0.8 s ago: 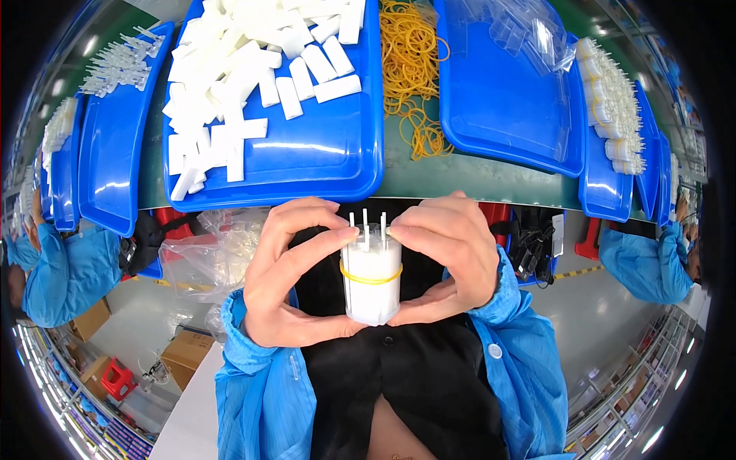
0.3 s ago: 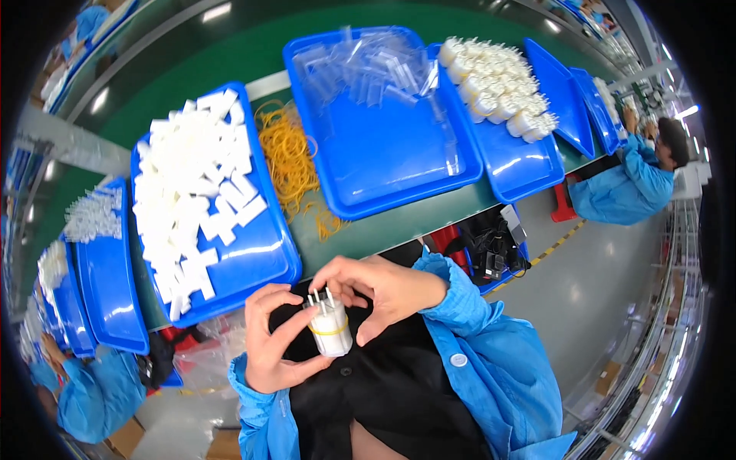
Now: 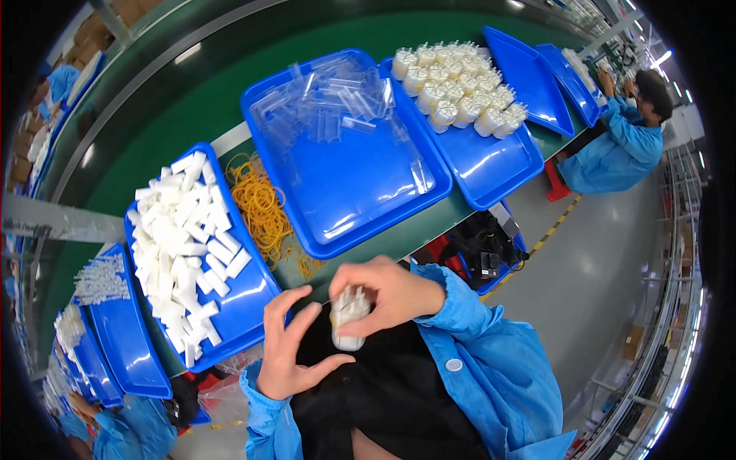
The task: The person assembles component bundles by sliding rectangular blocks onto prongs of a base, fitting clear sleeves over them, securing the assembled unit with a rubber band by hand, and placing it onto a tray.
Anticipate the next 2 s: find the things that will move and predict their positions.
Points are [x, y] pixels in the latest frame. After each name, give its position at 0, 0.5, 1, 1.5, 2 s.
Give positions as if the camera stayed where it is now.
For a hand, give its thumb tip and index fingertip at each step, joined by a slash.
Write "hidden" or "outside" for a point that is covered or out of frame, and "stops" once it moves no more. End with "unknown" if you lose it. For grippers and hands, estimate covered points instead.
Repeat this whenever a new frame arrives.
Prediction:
white component bundle with yellow rubber band: [348, 319] [482, 129] stops
left hand: [345, 355]/[321, 307] [285, 317]/[271, 298] [312, 314]/[312, 289] [420, 154]/[425, 139] [443, 133]/[434, 132]
right hand: [347, 332]/[337, 300] [473, 139]/[494, 120] [497, 148]/[510, 143] [499, 134]/[507, 137] [500, 141]/[509, 143]

